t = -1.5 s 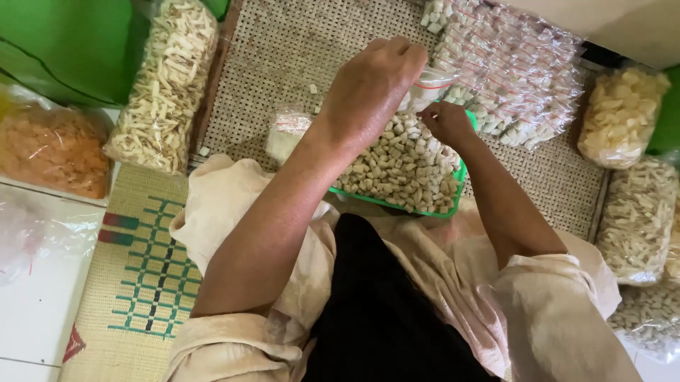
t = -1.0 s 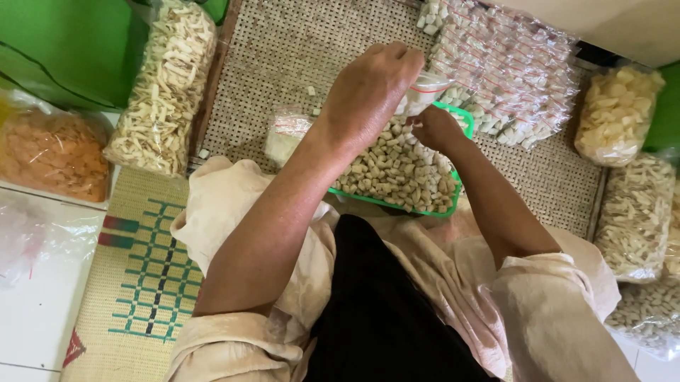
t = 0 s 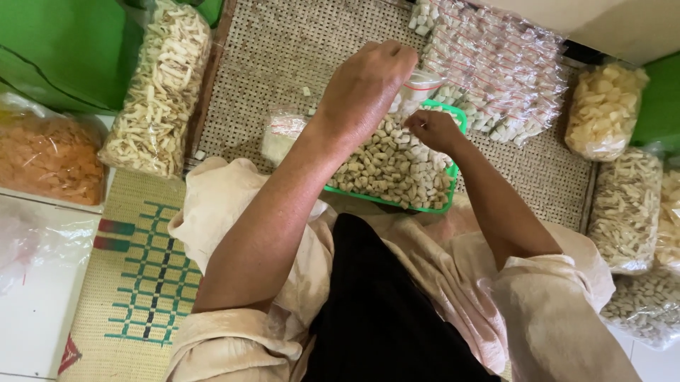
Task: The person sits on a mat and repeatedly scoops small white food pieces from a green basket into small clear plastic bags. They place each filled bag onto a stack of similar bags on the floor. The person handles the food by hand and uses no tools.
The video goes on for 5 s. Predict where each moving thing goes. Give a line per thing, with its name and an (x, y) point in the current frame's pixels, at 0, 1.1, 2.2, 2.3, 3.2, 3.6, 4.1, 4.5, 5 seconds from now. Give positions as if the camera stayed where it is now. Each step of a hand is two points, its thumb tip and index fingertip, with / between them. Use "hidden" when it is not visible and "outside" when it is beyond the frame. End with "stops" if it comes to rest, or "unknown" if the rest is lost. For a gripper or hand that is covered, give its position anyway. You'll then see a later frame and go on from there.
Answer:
small clear zip bag: (418, 91) (406, 121) (406, 141) (406, 139) (404, 111) (404, 108) (404, 121) (398, 135) (397, 140)
handful of white food pieces: (409, 126) (457, 68) hidden hidden hidden hidden hidden hidden hidden
handful of white food pieces: hidden hidden hidden hidden hidden (407, 137) (469, 55) hidden hidden
left hand: (394, 74)/(406, 67) (412, 94)/(398, 98) (402, 88)/(406, 96) (400, 90)/(405, 97) (389, 76)/(396, 91) (390, 77)/(397, 91) (397, 82)/(402, 91) (417, 95)/(409, 94) (407, 90)/(409, 90)
right hand: (413, 125)/(405, 127) (463, 73)/(459, 59) (429, 115)/(439, 70) (425, 116)/(434, 69) (394, 148)/(394, 139) (401, 137)/(400, 136) (472, 63)/(476, 61) (439, 86)/(438, 77) (424, 101)/(430, 80)

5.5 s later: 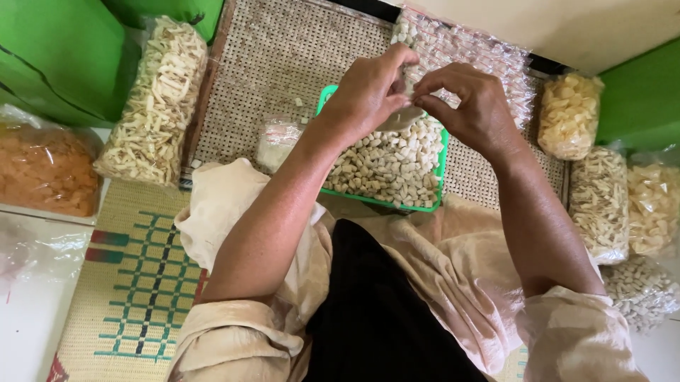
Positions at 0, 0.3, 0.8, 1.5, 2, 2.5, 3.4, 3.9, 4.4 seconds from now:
small clear zip bag: (402, 114) (402, 115) (413, 99) (429, 28) (407, 40) stops
left hand: (408, 102)/(414, 65) (407, 97)/(406, 96) (414, 81)/(413, 79) outside (196, 31)/(148, 42) (179, 50)/(161, 38) (278, 46)/(233, 4) (280, 160)/(284, 151) (301, 170)/(278, 154)
right hand: (414, 99)/(417, 94) (414, 97)/(417, 95) (424, 83)/(426, 79) (437, 15)/(438, 18) (410, 35)/(409, 39) (409, 38)/(411, 31) (492, 119)/(487, 113) (589, 184)/(580, 177) (585, 189)/(574, 181)

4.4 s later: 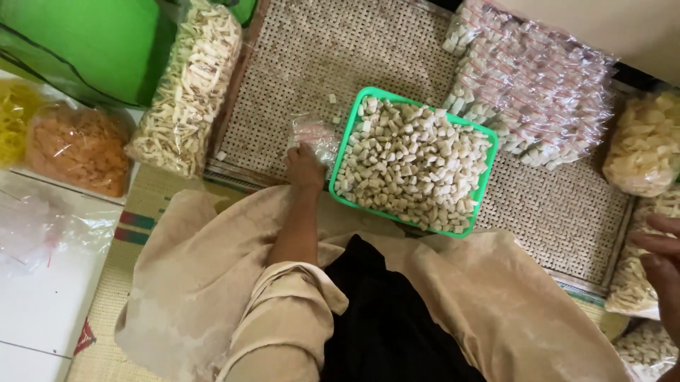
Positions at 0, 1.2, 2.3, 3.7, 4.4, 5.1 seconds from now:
small clear zip bag: hidden (308, 138) (308, 136) (511, 165) (496, 151) (504, 137)
left hand: (325, 165)/(303, 145) (305, 158)/(293, 145) (309, 141)/(310, 138) (515, 146)/(503, 146) (473, 148)/(465, 151) (498, 132)/(491, 133)
right hand: (649, 252)/(636, 237) (626, 261)/(619, 246) (598, 270)/(590, 248) (529, 163)/(502, 151) (531, 135)/(525, 131) (511, 159)/(508, 158)

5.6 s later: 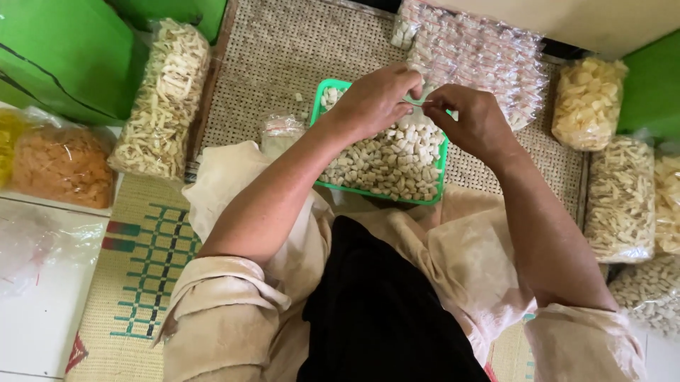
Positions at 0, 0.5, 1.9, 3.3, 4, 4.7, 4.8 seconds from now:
small clear zip bag: (419, 109) (410, 99) (366, 101) (385, 115) (389, 98) (386, 93) (386, 90)
left hand: (410, 110)/(413, 100) (393, 103)/(392, 107) (352, 99)/(350, 87) (384, 105)/(379, 101) (377, 92)/(373, 91) (372, 86)/(365, 92) (366, 82)/(360, 88)
right hand: (426, 112)/(426, 108) (411, 105)/(414, 100) (386, 120)/(390, 114) (389, 107)/(390, 96) (387, 119)/(385, 109) (388, 117)/(387, 110) (393, 118)/(392, 108)

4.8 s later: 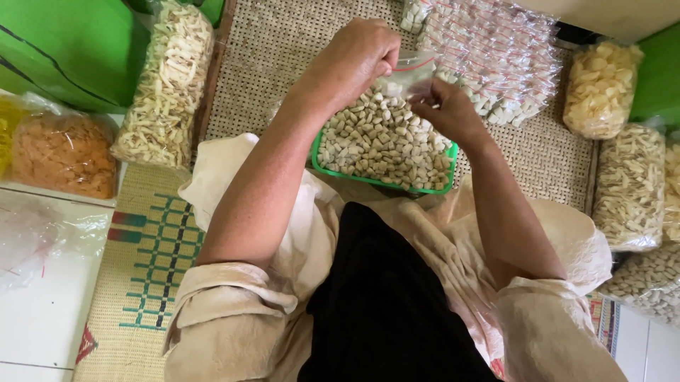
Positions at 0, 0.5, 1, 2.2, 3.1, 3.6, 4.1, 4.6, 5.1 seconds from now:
small clear zip bag: (408, 76) (402, 73) (399, 68) (402, 61) (416, 100) (412, 103) (407, 104) (405, 111) (401, 112)
left hand: (390, 68)/(385, 74) (380, 62)/(379, 74) (379, 63)/(376, 68) (380, 53)/(381, 66) (402, 104)/(397, 106) (401, 91)/(398, 101) (400, 95)/(397, 105) (417, 100)/(406, 109) (416, 82)/(410, 87)
right hand: (413, 106)/(412, 96) (377, 168)/(360, 158) (392, 119)/(386, 122) (353, 140)/(344, 128) (433, 89)/(438, 71) (441, 85)/(424, 85) (430, 103)/(422, 99) (418, 114)/(406, 108) (413, 116)/(404, 113)

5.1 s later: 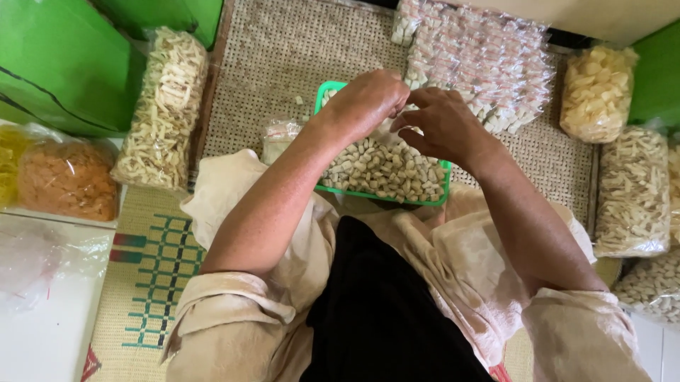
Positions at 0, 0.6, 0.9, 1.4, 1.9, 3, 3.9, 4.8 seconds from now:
small clear zip bag: (387, 129) (397, 100) (387, 89) (373, 88) (373, 90) (388, 95) (392, 86) (382, 74)
left hand: (398, 100)/(392, 106) (401, 112)/(382, 96) (381, 78)/(371, 86) (357, 77)/(356, 86) (357, 75)/(360, 83) (375, 82)/(373, 88) (371, 75)/(369, 79) (364, 65)/(361, 68)
right hand: (400, 132)/(392, 128) (431, 94)/(411, 76) (413, 111)/(404, 110) (385, 145)/(380, 136) (381, 123)/(380, 117) (421, 92)/(418, 66) (392, 92)/(387, 80) (380, 129)/(378, 121)

